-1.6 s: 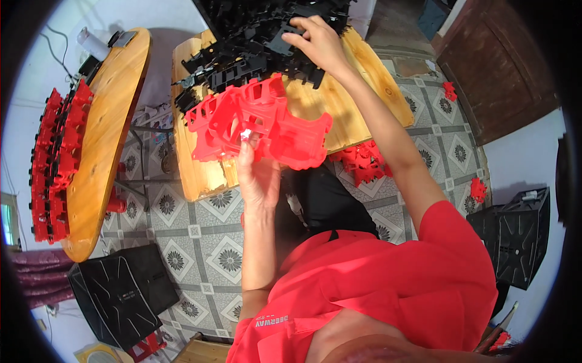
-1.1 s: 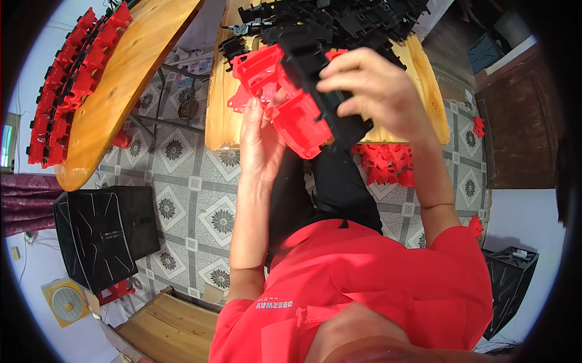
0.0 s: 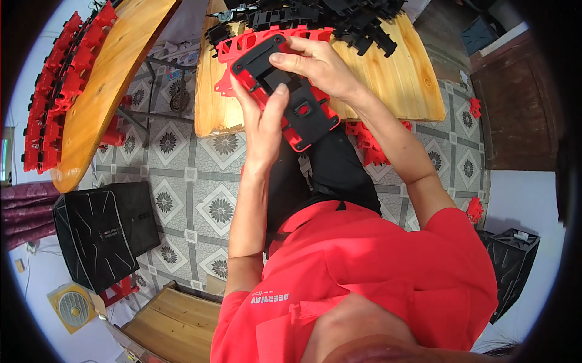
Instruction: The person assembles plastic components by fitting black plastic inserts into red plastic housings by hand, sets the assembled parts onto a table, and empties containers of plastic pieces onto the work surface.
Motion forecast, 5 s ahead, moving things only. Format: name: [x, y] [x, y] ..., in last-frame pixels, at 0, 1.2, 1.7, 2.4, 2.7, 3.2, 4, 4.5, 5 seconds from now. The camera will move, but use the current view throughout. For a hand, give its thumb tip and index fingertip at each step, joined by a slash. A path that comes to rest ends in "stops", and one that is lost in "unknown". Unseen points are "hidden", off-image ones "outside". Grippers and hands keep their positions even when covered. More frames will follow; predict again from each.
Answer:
red plastic housing: hidden [302, 61] [341, 49] [311, 80] [291, 79] [287, 91] [254, 96] [63, 171] [62, 143]
black plastic insert: hidden hidden hidden [355, 23] [350, 19] [306, 77] [261, 84] [52, 171] hidden
left hand: [281, 89]/[242, 66] [60, 124]/[68, 121] [301, 92]/[296, 61] [288, 81]/[289, 62] [260, 73]/[276, 57] [274, 76]/[277, 60] [281, 99]/[222, 72] [45, 164]/[49, 170] [37, 137]/[46, 167]
right hand: [273, 61]/[266, 54] [340, 113]/[336, 98] [347, 71]/[372, 51] [353, 11]/[357, 6] [361, 13]/outside [331, 97]/[319, 78] [287, 110]/[276, 53] [350, 92]/[342, 75] [326, 86]/[331, 67]

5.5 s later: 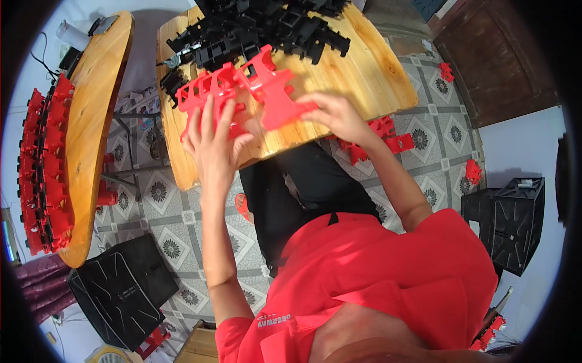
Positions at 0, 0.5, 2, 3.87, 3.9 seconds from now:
red plastic housing: [276, 91] [266, 132] [253, 140] [101, 54] [101, 55]
black plastic insert: hidden [303, 32] [272, 108] [77, 54] [77, 54]
left hand: [249, 136]/[225, 104] [255, 148]/[221, 121] [252, 154]/[195, 129] [101, 46]/[97, 77] [89, 51]/[86, 81]
right hand: [302, 117]/[294, 104] [287, 19]/[292, 2] [305, 127]/[305, 106] [320, 141]/[310, 128] [314, 136]/[305, 123]

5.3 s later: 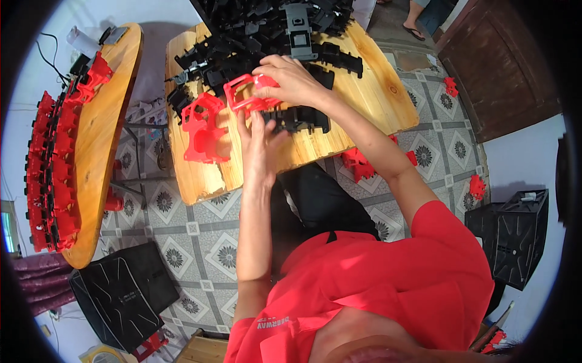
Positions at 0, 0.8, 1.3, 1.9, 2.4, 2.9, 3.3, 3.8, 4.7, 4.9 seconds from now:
red plastic housing: [253, 93] [236, 162] [240, 180] [246, 166] [256, 174] [247, 172] [84, 137] [84, 115] hidden hidden
black plastic insert: [298, 119] [298, 119] [298, 119] [287, 118] [253, 164] [240, 178] [68, 137] [73, 110] hidden hidden
left hand: [255, 113]/[243, 112] [197, 175]/[219, 134] [205, 189]/[218, 161] [228, 178]/[209, 157] [247, 175]/[219, 154] [255, 178]/[205, 167] [71, 130]/[72, 138] [87, 97]/[62, 116] [168, 127]/[137, 118] [217, 138]/[183, 123]
right hand: [261, 91]/[258, 71] [310, 93]/[300, 83] [318, 104]/[318, 108] [308, 117]/[308, 106] [277, 171]/[292, 159] [285, 183]/[276, 140] [282, 144]/[276, 118] [116, 80]/[108, 46] [214, 98]/[211, 93] [247, 88]/[244, 79]

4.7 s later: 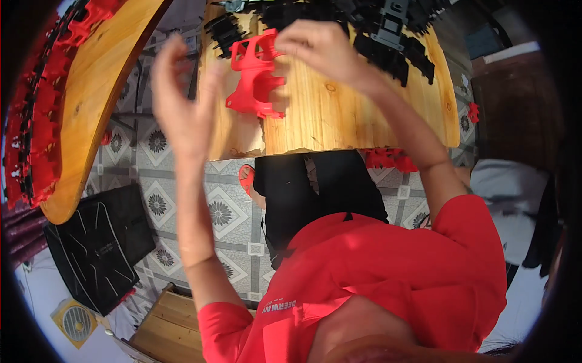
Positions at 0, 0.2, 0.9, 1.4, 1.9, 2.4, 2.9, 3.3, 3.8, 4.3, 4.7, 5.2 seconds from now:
red plastic housing: [256, 75] [251, 78] [286, 103] [293, 120] [287, 123] [240, 123] hidden hidden hidden hidden hidden hidden
black plastic insert: hidden hidden hidden [307, 105] [301, 108] [247, 113] hidden hidden hidden hidden hidden hidden
row of nested red plastic housings: hidden hidden hidden hidden hidden hidden hidden hidden hidden hidden [332, 96] [303, 80]
red plastic housing: hidden hidden hidden hidden hidden hidden hidden hidden hidden hidden [451, 96] [394, 89]
left hand: [216, 62]/[167, 40] [266, 93]/[222, 63] [259, 114]/[269, 88] [300, 135]/[268, 88] [306, 129]/[263, 87] [239, 134]/[181, 107] [63, 42]/[70, 59] unknown
right hand: [279, 44]/[275, 37] [322, 47]/[323, 37] [403, 28]/[404, 16] [327, 121]/[348, 112] [318, 125]/[340, 118] [322, 136]/[297, 88] [342, 142]/[331, 130] unknown

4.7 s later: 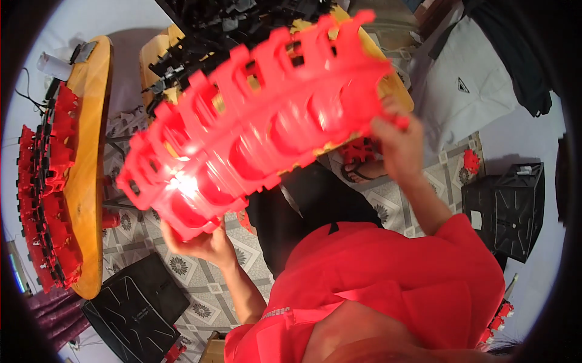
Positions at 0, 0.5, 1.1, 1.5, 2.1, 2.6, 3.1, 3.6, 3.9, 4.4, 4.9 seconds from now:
row of nested red plastic housings: [259, 127] [251, 120] [256, 117] [236, 129] [244, 125] [236, 123] stops
red plastic housing: [359, 73] [320, 90] [327, 83] [358, 80] [421, 74] [273, 159] [266, 195] [247, 192] [260, 170] [268, 171] [261, 185]
black plastic insert: hidden [333, 43] [333, 43] [333, 43] [333, 43] [333, 42] [372, 66] [355, 98] [363, 98] [299, 150] [260, 161]
red plastic housing: hidden hidden hidden hidden [321, 90] [312, 102] stops
left hand: [217, 201]/[160, 216] [291, 153]/[267, 133] [309, 132]/[319, 115] [334, 135]/[337, 115] [339, 127]/[337, 78] [230, 179]/[247, 136] [228, 220]/[244, 177] [209, 218]/[222, 181] [221, 196]/[222, 168] [232, 194]/[227, 150] [240, 196]/[216, 152]
right hand: [375, 117]/[378, 103] [329, 113]/[324, 106] [345, 111]/[342, 107] [360, 117]/[366, 111] [445, 108]/[447, 102] [318, 31]/[325, 18] [379, 79]/[386, 64] [351, 85]/[338, 80] [372, 89]/[363, 79] [337, 164]/[354, 149] [285, 183]/[310, 167]

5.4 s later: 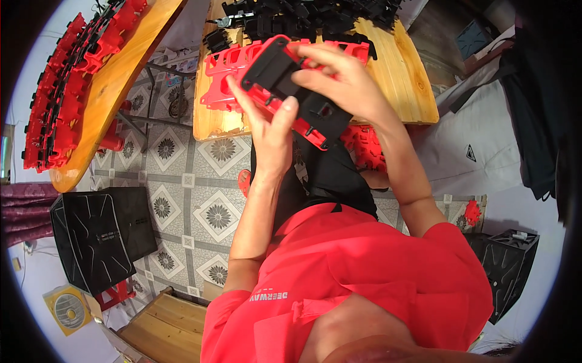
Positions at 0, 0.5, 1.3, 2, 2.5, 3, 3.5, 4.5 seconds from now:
red plastic housing: [286, 104] [179, 142] outside hidden hidden hidden hidden hidden
black plastic insert: [296, 93] [193, 120] hidden hidden hidden hidden hidden hidden
red plastic housing: [353, 54] hidden hidden [347, 79] [354, 75] [284, 122] [285, 123] [272, 122]
black plastic insert: hidden hidden hidden hidden [379, 40] [360, 56] [343, 72] [305, 113]
left hand: [290, 101]/[234, 79] [199, 149]/[123, 176] outside [173, 211]/[149, 199] [361, 113]/[291, 60] [229, 143]/[273, 114] [254, 132]/[262, 114] [276, 138]/[231, 110]
right hand: [294, 79]/[294, 52] [229, 141]/[216, 100] [217, 201]/[206, 192] [336, 94]/[364, 79] [364, 149]/[362, 123] [368, 59]/[369, 48] [372, 66]/[369, 57] [328, 129]/[335, 115]

